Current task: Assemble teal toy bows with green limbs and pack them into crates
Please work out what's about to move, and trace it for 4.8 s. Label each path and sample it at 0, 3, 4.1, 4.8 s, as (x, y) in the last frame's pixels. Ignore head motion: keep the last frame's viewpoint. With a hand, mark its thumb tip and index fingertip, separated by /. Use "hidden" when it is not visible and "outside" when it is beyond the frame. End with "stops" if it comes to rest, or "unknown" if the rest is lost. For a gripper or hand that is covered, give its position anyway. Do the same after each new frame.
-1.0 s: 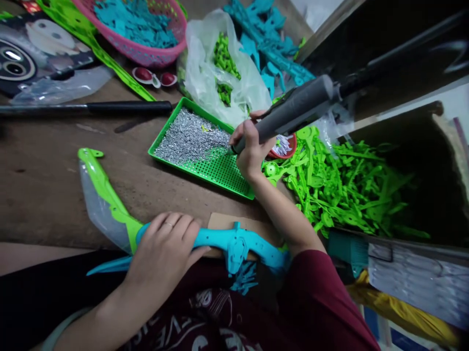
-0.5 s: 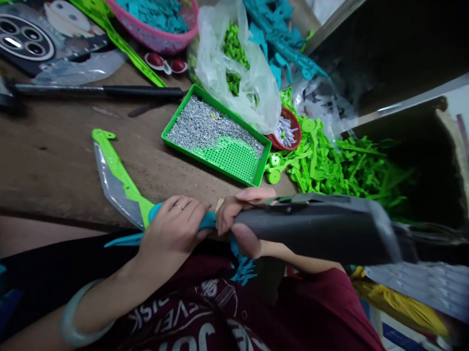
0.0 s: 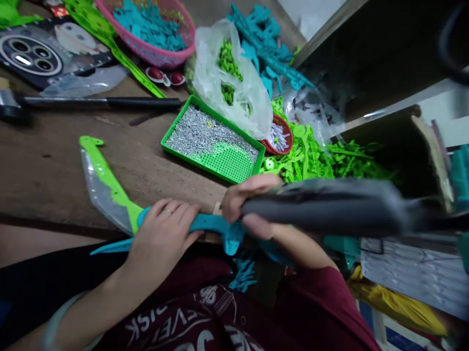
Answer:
grey electric screwdriver: (319, 207) (342, 127) (302, 116) (349, 122)
right hand: (252, 192)/(256, 166) (306, 121)/(306, 119) (274, 115)/(277, 111) (293, 128)/(298, 125)

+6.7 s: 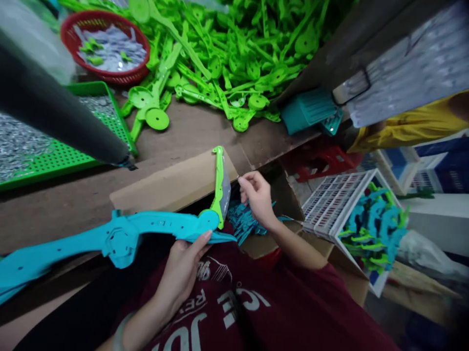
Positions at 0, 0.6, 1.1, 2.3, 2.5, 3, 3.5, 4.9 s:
teal toy bow with green limbs: (119, 239) (104, 249) (103, 241) (101, 230) (102, 231) (105, 230) (66, 230) (99, 217)
grey electric screwdriver: (55, 112) (55, 112) outside (290, 193) (281, 197) (272, 170) (42, 12) (250, 164)
left hand: (211, 230)/(209, 225) (201, 236)/(198, 231) (194, 220)/(206, 213) (208, 206)/(214, 202) (208, 206)/(213, 202) (208, 203)/(216, 198) (196, 255)/(210, 254) (142, 207)/(136, 200)
right hand: (237, 176)/(239, 181) (231, 209)/(224, 200) outside (213, 221)/(219, 188) (211, 225)/(216, 197) (188, 224)/(180, 185) (8, 86)/(44, 89) (175, 191)/(176, 168)

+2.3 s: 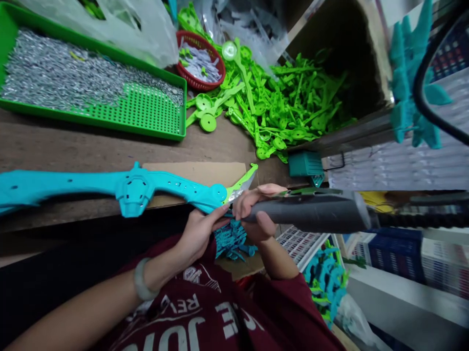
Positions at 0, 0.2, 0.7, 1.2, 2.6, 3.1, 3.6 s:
teal toy bow with green limbs: (134, 190) (134, 191) (135, 192) (119, 176) (138, 178) (137, 179) (130, 177)
grey electric screwdriver: (311, 212) (305, 212) (322, 188) (213, 43) (292, 182) outside (207, 20)
left hand: (229, 205)/(227, 205) (228, 206)/(226, 205) (229, 203)/(228, 203) (204, 247)/(211, 252) (170, 185)/(161, 177) (172, 191)/(161, 174) (172, 189)/(163, 171)
right hand: (255, 213)/(262, 192) (255, 215)/(259, 197) (260, 204)/(245, 177) (160, 61)/(165, 70) (229, 181)/(235, 164) (179, 41)/(183, 23) (163, 46)/(170, 45)

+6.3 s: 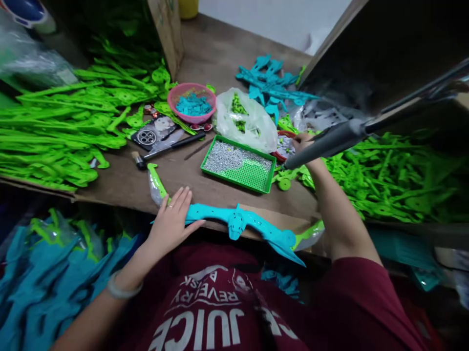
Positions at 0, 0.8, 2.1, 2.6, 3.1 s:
teal toy bow with green limbs: (236, 221) (240, 220) (242, 220) (232, 226) (229, 233)
left hand: (203, 219)/(194, 191) (249, 236)/(251, 216) (249, 236)/(253, 216) unknown

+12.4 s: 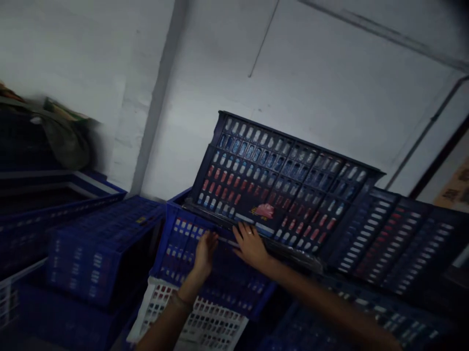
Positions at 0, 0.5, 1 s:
dark navy plastic crate with pink label: (278, 190) (278, 190) (263, 192)
left hand: (208, 232)/(211, 232) (197, 160)/(196, 162) (234, 197)/(235, 206)
right hand: (238, 239)/(234, 230) (313, 182)/(336, 171) (277, 135)/(289, 137)

